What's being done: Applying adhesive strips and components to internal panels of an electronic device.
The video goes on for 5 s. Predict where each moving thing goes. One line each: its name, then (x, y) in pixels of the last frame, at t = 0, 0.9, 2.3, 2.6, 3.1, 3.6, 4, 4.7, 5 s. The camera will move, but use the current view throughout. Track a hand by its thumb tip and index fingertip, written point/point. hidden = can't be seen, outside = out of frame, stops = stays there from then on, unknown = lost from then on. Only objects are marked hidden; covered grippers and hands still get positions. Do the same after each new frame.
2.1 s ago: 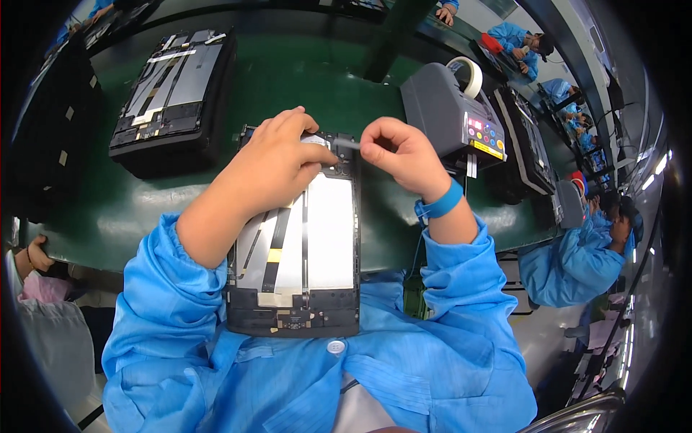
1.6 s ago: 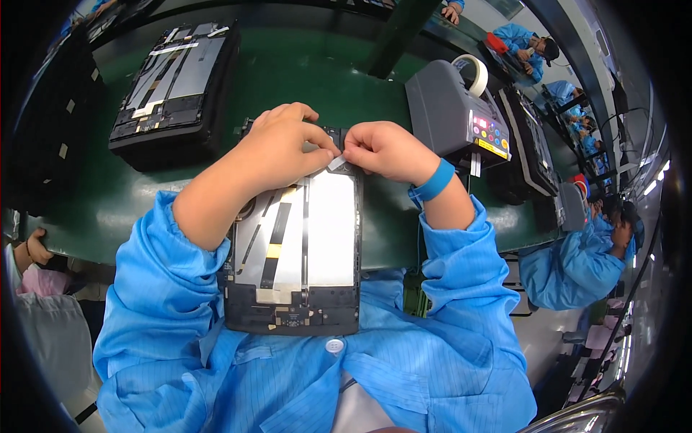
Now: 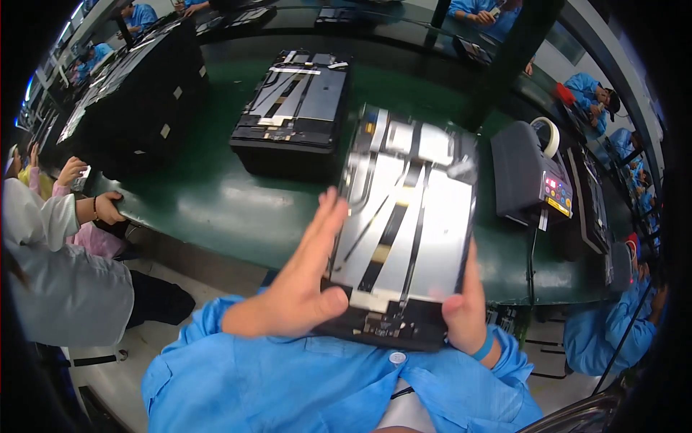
black and silver tablet panel: (402, 222) (295, 95) stops
white adhesive strip: (462, 168) (339, 58) stops
white adhesive strip: hidden hidden (416, 296) (407, 277) (424, 165) (366, 139) (380, 152) (383, 189) (385, 190)
white adhesive strip: hidden hidden (412, 297) (436, 259) (440, 174) (373, 142) (387, 143) (369, 177) (383, 161)
left hand: (345, 293)/(335, 202) (211, 81)/(253, 78) (404, 295)/(404, 288) (395, 275)/(391, 273) (367, 208)/(372, 188) (371, 208)/(374, 191) (371, 211)/(376, 190) (369, 207)/(379, 190) (367, 207)/(376, 191)
right hand: (440, 291)/(457, 224) (326, 97)/(341, 104) (412, 312)/(411, 312) (428, 286)/(433, 267) (421, 214)/(429, 182) (387, 176)/(378, 149) (392, 184)/(392, 160) (388, 188)/(387, 181) (392, 183)/(395, 171)

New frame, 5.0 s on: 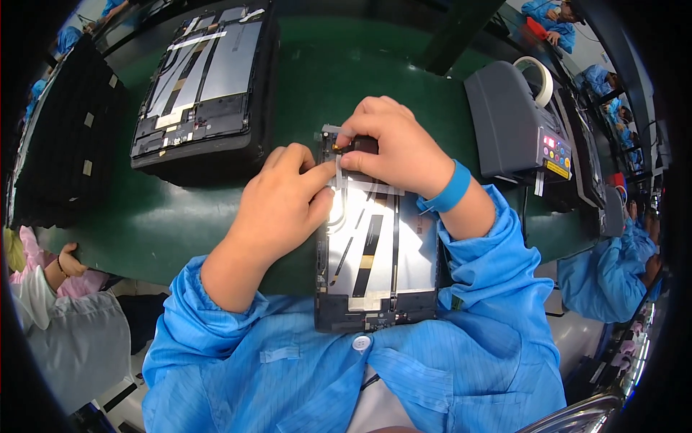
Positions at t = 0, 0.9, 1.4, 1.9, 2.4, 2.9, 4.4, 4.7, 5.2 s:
black and silver tablet panel: (377, 228) (377, 227) (376, 229) (377, 229) (381, 231) (397, 234) (375, 231) (377, 228) (376, 224)
white adhesive strip: (338, 171) (346, 160) (346, 160) (344, 160) (349, 139) (369, 156) hidden hidden hidden
white adhesive strip: (332, 130) (346, 127) (349, 128) (340, 137) (337, 155) (376, 253) (456, 147) (421, 120) (431, 159)
left hand: (320, 193)/(329, 172) (321, 193)/(333, 167) (323, 195)/(333, 167) (321, 193)/(332, 166) (324, 193)/(336, 166) (395, 293)/(386, 236) (404, 182)/(416, 165) (401, 186)/(415, 169) (396, 175)/(410, 161)
right hand: (347, 156)/(350, 140) (348, 146)/(359, 147) (353, 146)/(363, 147) (363, 154)/(345, 149) (366, 164)/(345, 159) (391, 258)/(398, 259) (453, 179)/(457, 161) (412, 159)/(423, 131) (439, 157)/(441, 162)

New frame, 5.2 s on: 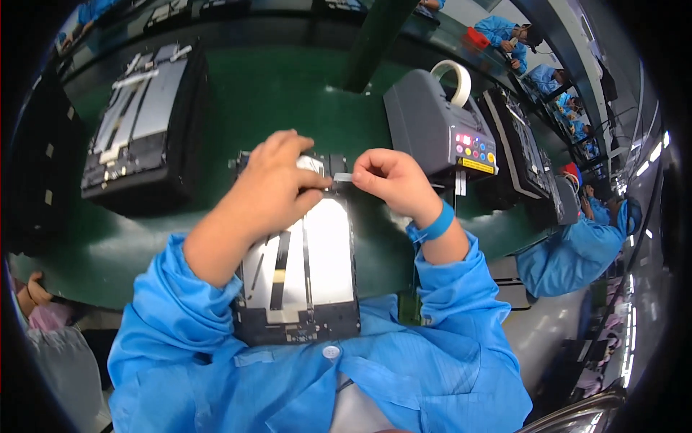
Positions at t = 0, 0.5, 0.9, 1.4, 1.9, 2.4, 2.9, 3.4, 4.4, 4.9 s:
black and silver tablet panel: (296, 245) (300, 251) (300, 257) (290, 247) (151, 122) (140, 100) (135, 107) stops
black and silver tablet panel: (522, 141) (522, 141) (522, 141) (522, 141) (522, 141) (522, 141) (522, 141) (521, 144) (528, 213) (563, 232)
stack of tablet panels: (511, 152) (511, 152) (511, 152) (511, 152) (511, 152) (511, 152) (511, 152) (514, 161) (522, 220) (558, 248)
white adhesive strip: hidden hidden hidden (248, 176) (135, 19) hidden hidden hidden hidden hidden
white adhesive strip: (344, 178) (336, 190) (331, 189) (323, 187) (239, 14) (187, 47) hidden hidden hidden hidden
left hand: (311, 197)/(324, 182) (316, 196)/(323, 183) (314, 195)/(314, 183) (256, 345)/(234, 260) (121, 261)/(89, 117) (102, 180)/(97, 115) (401, 335)/(436, 305) (500, 208)/(469, 168) (492, 202)/(469, 190) (545, 224)/(524, 186)
right hand: (351, 175)/(354, 180) (337, 189)/(347, 191) (319, 190)/(344, 188) (324, 303)/(349, 249) (209, 165)/(224, 104) (166, 142)/(203, 91) (529, 231)/(525, 224) (535, 195)/(522, 181) (550, 246)/(536, 223) (573, 231)/(554, 192)

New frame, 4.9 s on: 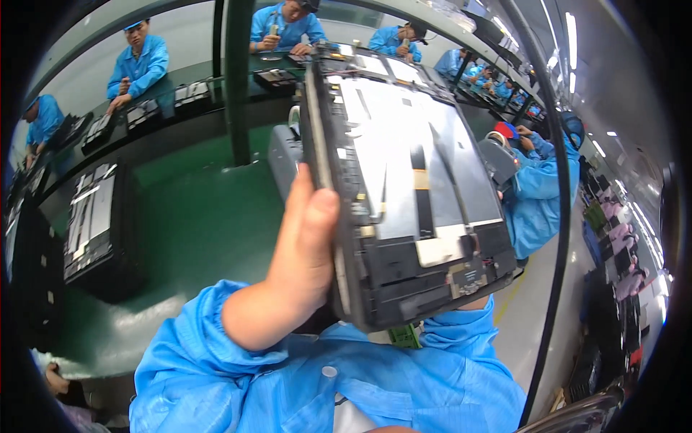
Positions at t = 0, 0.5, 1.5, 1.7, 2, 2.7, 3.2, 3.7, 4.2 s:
black and silver tablet panel: (411, 179) (230, 256) (220, 268) (220, 268) (220, 268) (238, 278) (235, 275) stops
stack of tablet panels: (400, 195) (230, 268) (220, 277) stops
white adhesive strip: hidden hidden (325, 194) (263, 229) (169, 268) (139, 216) (154, 200) (153, 229) (160, 206)
white adhesive strip: hidden hidden (337, 194) (290, 231) (210, 264) (152, 198) (163, 179) (158, 214) (168, 170)
left hand: (317, 184)/(343, 166) (149, 288)/(204, 276) (142, 284)/(142, 262) (182, 295)/(173, 267) (199, 299)/(190, 288) (170, 254)/(157, 230) (171, 253)/(164, 230) (172, 251)/(172, 227) (173, 250)/(173, 227)
right hand: (461, 172)/(414, 152) (322, 244)/(272, 230) (332, 198)/(327, 208) (285, 240)/(287, 242) (216, 295)/(209, 282) (173, 220)/(159, 206) (181, 212)/(173, 197) (174, 222)/(167, 212) (169, 195)/(177, 198)

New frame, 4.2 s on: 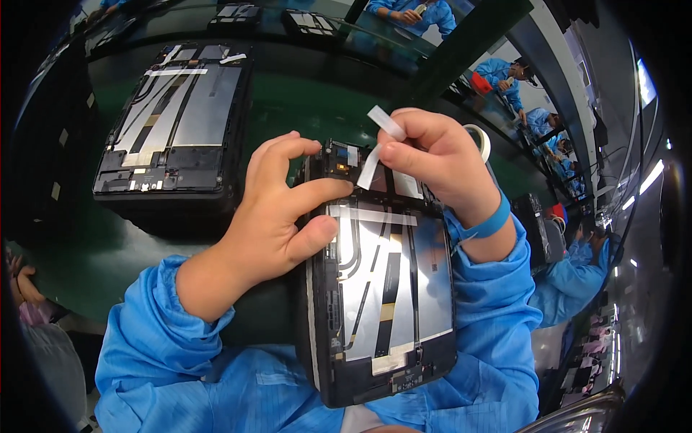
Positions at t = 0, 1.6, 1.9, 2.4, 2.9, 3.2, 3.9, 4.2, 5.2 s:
black and silver tablet panel: (384, 273) (367, 268) (367, 268) (365, 272) (365, 272) (367, 275) (364, 266) (393, 285) (175, 101)
white adhesive strip: (369, 169) (400, 184) hidden hidden hidden hidden hidden (372, 181) hidden
white adhesive strip: (386, 122) (412, 313) (473, 229) (439, 172) (423, 132) (394, 191) (395, 181) (447, 207) (237, 46)
left hand: (338, 229)/(335, 190) (408, 328)/(420, 317) (446, 236)/(475, 184) (397, 219)/(413, 200) (389, 213)/(401, 191) (393, 210)/(399, 188) (393, 187)/(401, 163) (360, 369)/(321, 250) (80, 108)/(99, 82)
right hand: (372, 155)/(372, 162) (420, 313)/(435, 280) (494, 253)/(497, 252) (448, 203)/(448, 190) (425, 180)/(432, 156) (417, 195)/(417, 194) (415, 194)/(429, 192) (450, 341)/(436, 260) (301, 145)/(304, 86)

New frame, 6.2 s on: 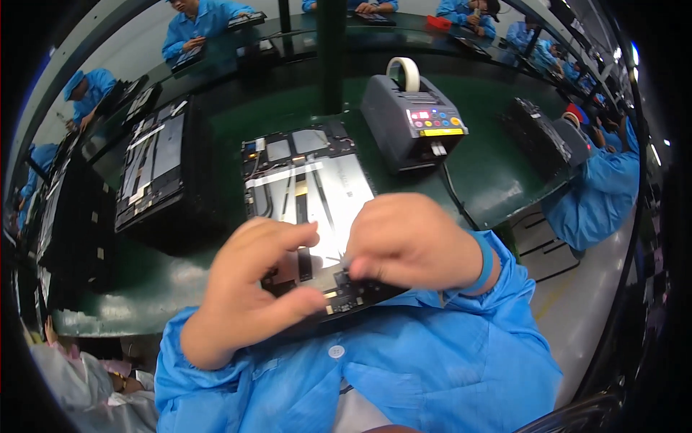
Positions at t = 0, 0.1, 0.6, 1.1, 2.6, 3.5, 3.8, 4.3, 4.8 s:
white adhesive strip: hidden hidden (288, 165) (241, 163) (267, 175) (281, 149) (283, 148) (263, 145) (261, 145)
white adhesive strip: hidden hidden (294, 157) (242, 142) (250, 144) (272, 134) (279, 131) (278, 124) (283, 139)
left hand: (326, 295)/(314, 257) (333, 289)/(323, 271) (267, 211)/(263, 174) (258, 199)/(254, 183) (265, 194)/(263, 171) stops
right hand: (356, 266)/(361, 259) (335, 288)/(342, 276) (298, 184)/(308, 174) (266, 161)/(254, 149) (266, 167)/(258, 158) (275, 150)/(290, 148) (280, 150)/(294, 145) (297, 157)/(266, 143) (307, 187)/(267, 151)

